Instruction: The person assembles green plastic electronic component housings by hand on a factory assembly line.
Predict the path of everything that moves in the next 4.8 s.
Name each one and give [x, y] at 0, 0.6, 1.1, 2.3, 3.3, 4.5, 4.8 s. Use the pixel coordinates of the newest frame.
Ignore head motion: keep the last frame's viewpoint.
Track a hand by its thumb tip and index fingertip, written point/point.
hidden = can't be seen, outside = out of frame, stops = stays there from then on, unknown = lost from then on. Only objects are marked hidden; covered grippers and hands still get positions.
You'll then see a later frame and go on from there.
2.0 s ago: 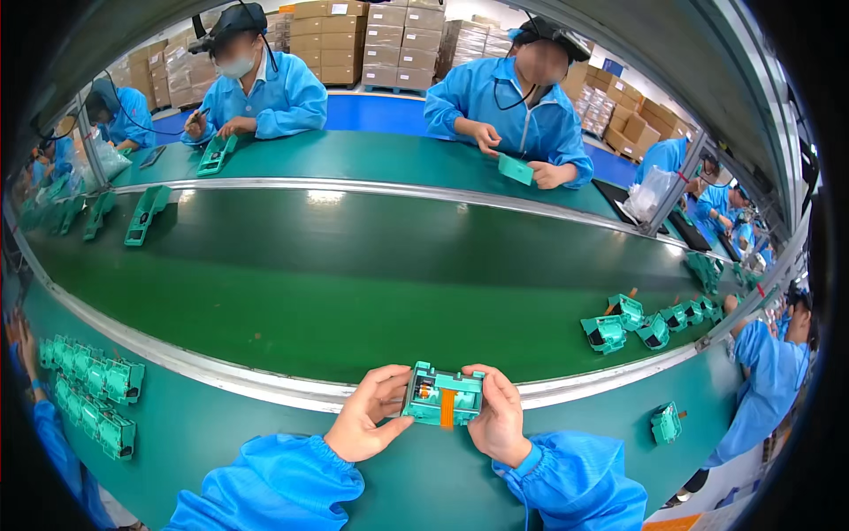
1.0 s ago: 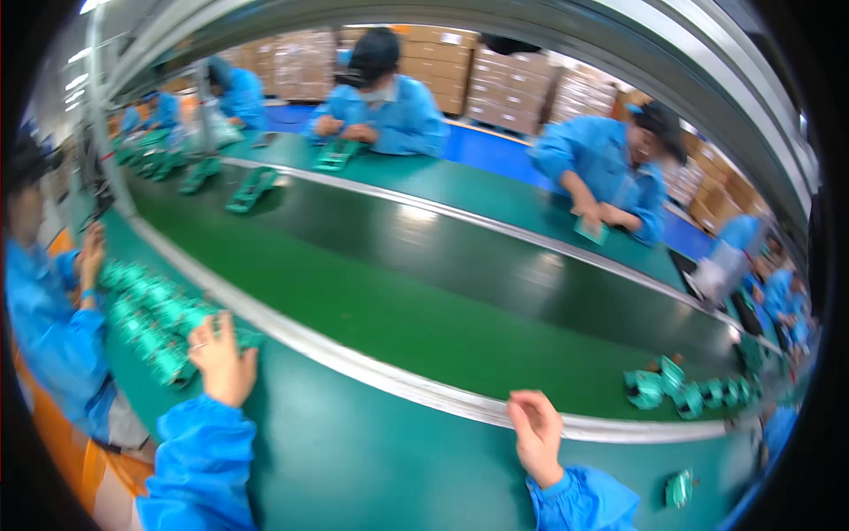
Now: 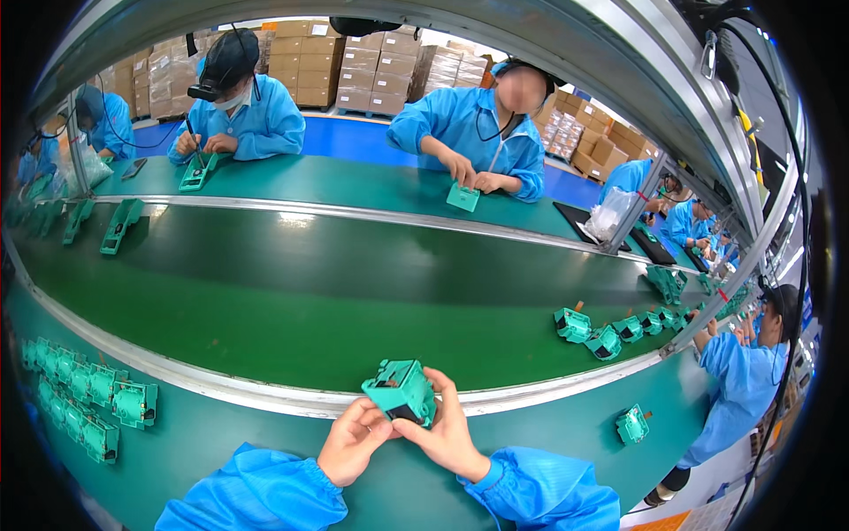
green plastic housing with orange ribbon cable: [401, 392] [407, 395] [404, 400] [402, 396] [416, 404] [398, 407] [391, 398]
left hand: [386, 428]/[386, 397] [373, 407]/[375, 373] [379, 423]/[374, 371] [375, 417]/[369, 366] [384, 433]/[380, 383] [362, 410]/[398, 392] [345, 404]/[400, 400]
right hand: [394, 424]/[425, 372] [425, 417]/[434, 364] [427, 418]/[435, 365] [442, 402]/[435, 363] [452, 396]/[432, 382] [416, 439]/[420, 427] [417, 441]/[427, 429]

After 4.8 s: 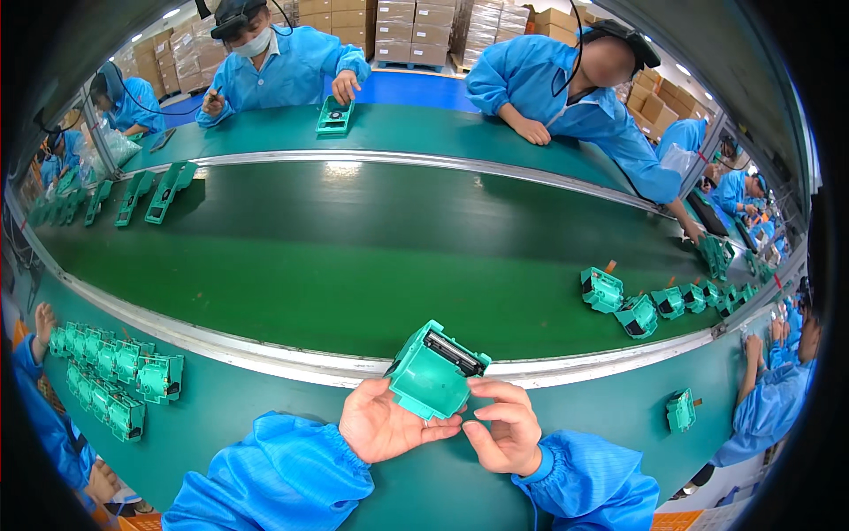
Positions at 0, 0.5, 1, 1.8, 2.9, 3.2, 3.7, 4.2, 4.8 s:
green plastic housing with orange ribbon cable: [435, 370] [290, 407] [155, 425] stops
green plastic housing with orange ribbon cable: [601, 288] [601, 288] [601, 288] [579, 301] [433, 386] [438, 388] [446, 379] [453, 385] [460, 391]
left hand: [381, 377]/[445, 372] [311, 448]/[282, 396] [176, 462]/[144, 411] [438, 416]/[448, 392] [419, 389]/[403, 344] [421, 403]/[409, 336] [420, 411]/[408, 334] [425, 418]/[419, 340] [428, 423]/[426, 348]
right hand: [460, 422]/[473, 410] [486, 392]/[489, 383] [480, 390]/[483, 383] [561, 320]/[599, 269] [442, 425]/[468, 364] [444, 429]/[466, 352] [473, 407]/[481, 337] [485, 400]/[468, 354] [494, 393]/[472, 379]

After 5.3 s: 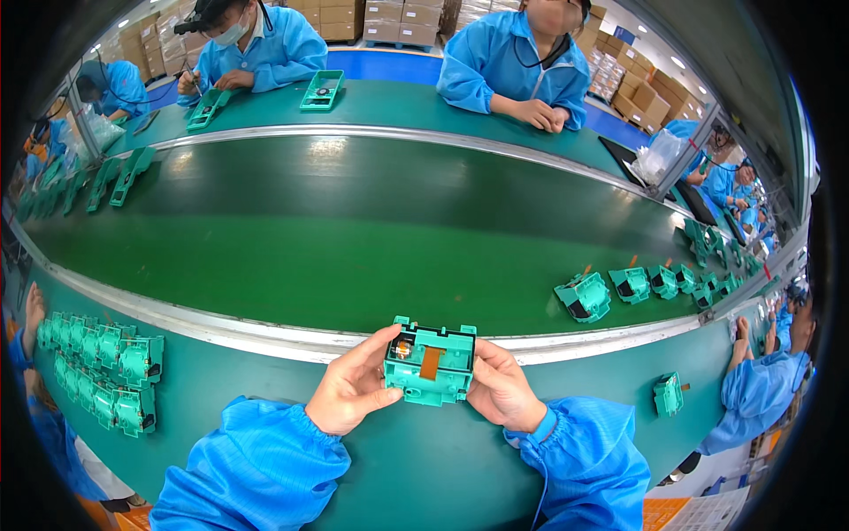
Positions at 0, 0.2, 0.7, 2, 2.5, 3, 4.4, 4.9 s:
green plastic housing with orange ribbon cable: [430, 362] [423, 358] [430, 357] [165, 414] stops
green plastic housing with orange ribbon cable: [584, 297] [584, 297] [584, 297] [559, 296] [434, 348] [419, 346] [428, 355] [430, 356]
left hand: [404, 398]/[394, 319] [395, 384]/[390, 319] [404, 394]/[395, 317] [325, 426]/[306, 375] [418, 381]/[396, 318] [396, 375]/[380, 301] [402, 392]/[391, 311] [404, 392]/[393, 313]
right hand: [474, 361]/[448, 338] [469, 361]/[444, 334] [457, 376]/[445, 347] [545, 321]/[578, 263] [420, 384]/[471, 306] [457, 373]/[466, 322] [464, 367]/[463, 325] [465, 372]/[464, 328]

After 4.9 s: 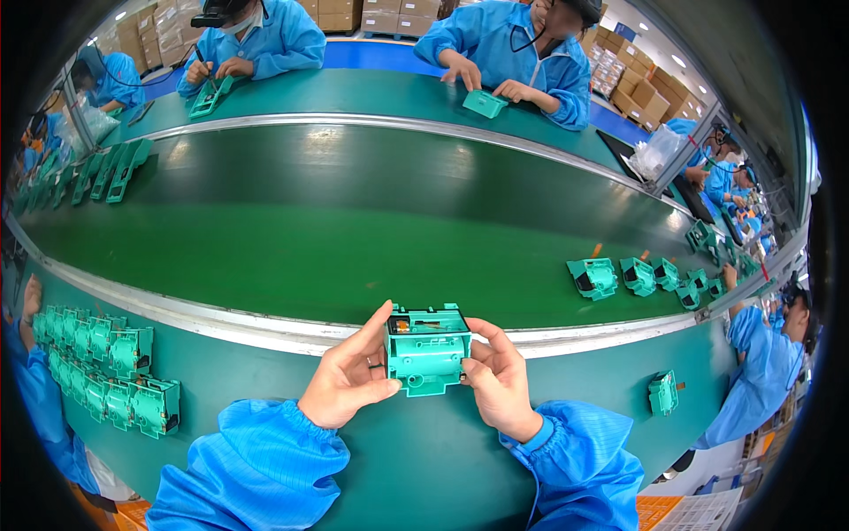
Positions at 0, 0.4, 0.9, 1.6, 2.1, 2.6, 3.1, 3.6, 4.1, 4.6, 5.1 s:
green plastic housing with orange ribbon cable: [427, 349] [427, 350] [425, 347] [428, 366] [433, 367] [432, 363] [410, 390] [189, 350] [165, 365] stops
green plastic housing with orange ribbon cable: [593, 277] [593, 277] [593, 277] [593, 277] [593, 277] [593, 277] [593, 277] [593, 277] [593, 277] [505, 301] [469, 347]
left hand: [400, 387]/[389, 304] [399, 389]/[389, 306] [398, 385]/[389, 303] [428, 402]/[411, 321] [434, 409]/[418, 327] [438, 400]/[387, 321] [428, 431]/[391, 361] [216, 368]/[175, 327] [257, 367]/[223, 305] [447, 380]/[428, 320] [431, 383]/[419, 304]
right hand: [463, 366]/[462, 320] [463, 365]/[460, 319] [461, 364]/[458, 318] [441, 393]/[448, 364] [458, 379]/[449, 362] [477, 376]/[454, 354] [461, 384]/[454, 363] [450, 383]/[443, 375] [586, 292]/[604, 236] [509, 330]/[526, 271] [481, 374]/[496, 316]

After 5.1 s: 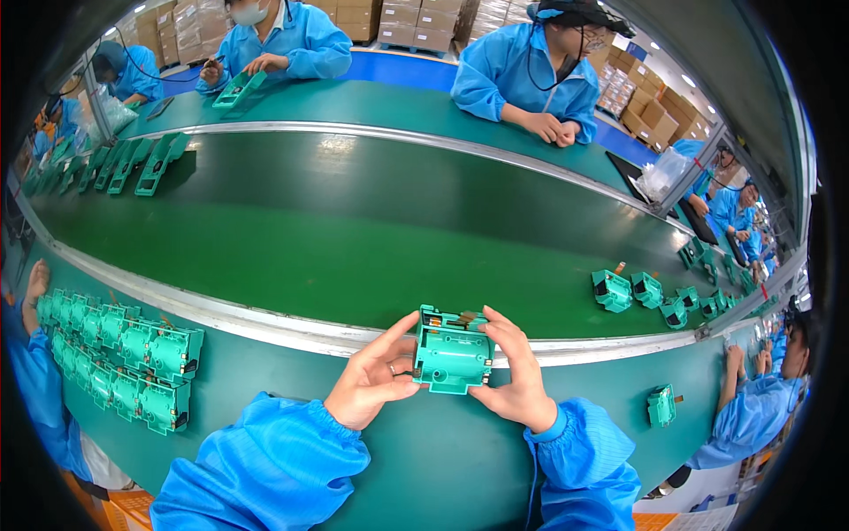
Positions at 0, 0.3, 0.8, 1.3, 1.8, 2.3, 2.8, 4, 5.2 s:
green plastic housing with orange ribbon cable: [454, 352] [447, 354] [444, 349] [452, 356] [460, 357] [449, 355] [421, 360] [218, 389] [218, 389]
green plastic housing with orange ribbon cable: [612, 289] [612, 289] [612, 289] [612, 289] [612, 289] [612, 289] [612, 289] [574, 293] [459, 352]
left hand: [420, 384]/[414, 313] [419, 381]/[412, 313] [414, 377]/[406, 312] [418, 385]/[414, 318] [423, 399]/[424, 335] [430, 380]/[417, 315] [367, 345]/[437, 341] [444, 434]/[449, 380] [439, 394]/[425, 323]
right hand: [468, 380]/[483, 327] [464, 381]/[474, 334] [481, 366]/[471, 318] [487, 370]/[463, 338] [501, 358]/[472, 335] [473, 382]/[459, 355] [491, 372]/[489, 359] [559, 317]/[593, 267] [487, 365]/[482, 325]

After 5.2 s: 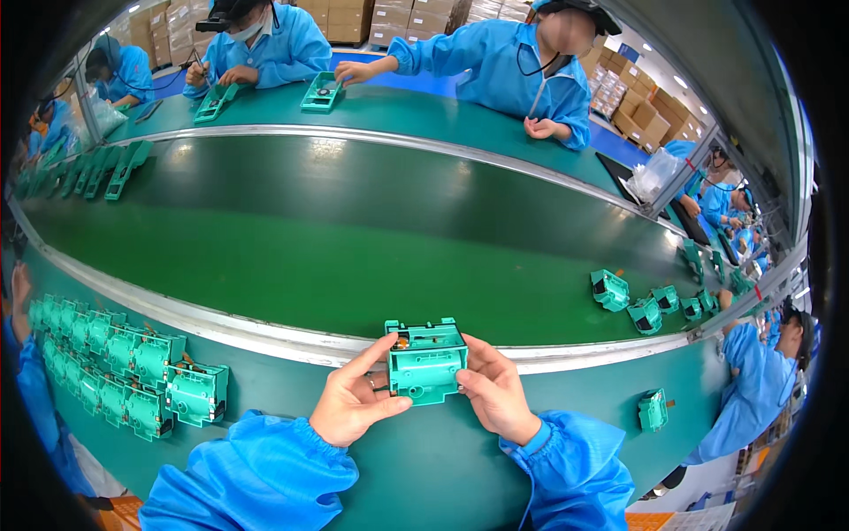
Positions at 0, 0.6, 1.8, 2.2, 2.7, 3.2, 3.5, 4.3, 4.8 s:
green plastic housing with orange ribbon cable: [426, 362] [430, 370] [425, 372] [394, 397] [313, 453] [195, 428] [168, 427] stops
green plastic housing with orange ribbon cable: [609, 289] [609, 289] [609, 289] [609, 289] [609, 289] [609, 289] [609, 289] [609, 289] [556, 299]
left hand: [407, 404]/[394, 332] [405, 406]/[396, 332] [409, 402]/[396, 334] [311, 445]/[305, 382] [249, 396]/[257, 354] [237, 438]/[203, 389] [308, 422]/[279, 374] [378, 390]/[381, 364] [375, 397]/[376, 370]
right hand: [458, 374]/[454, 333] [466, 384]/[443, 354] [434, 411]/[461, 330] [416, 429]/[426, 367] [360, 467]/[344, 420] [244, 456]/[212, 424] [259, 436]/[233, 409] [569, 295]/[589, 269] [545, 316]/[579, 268]

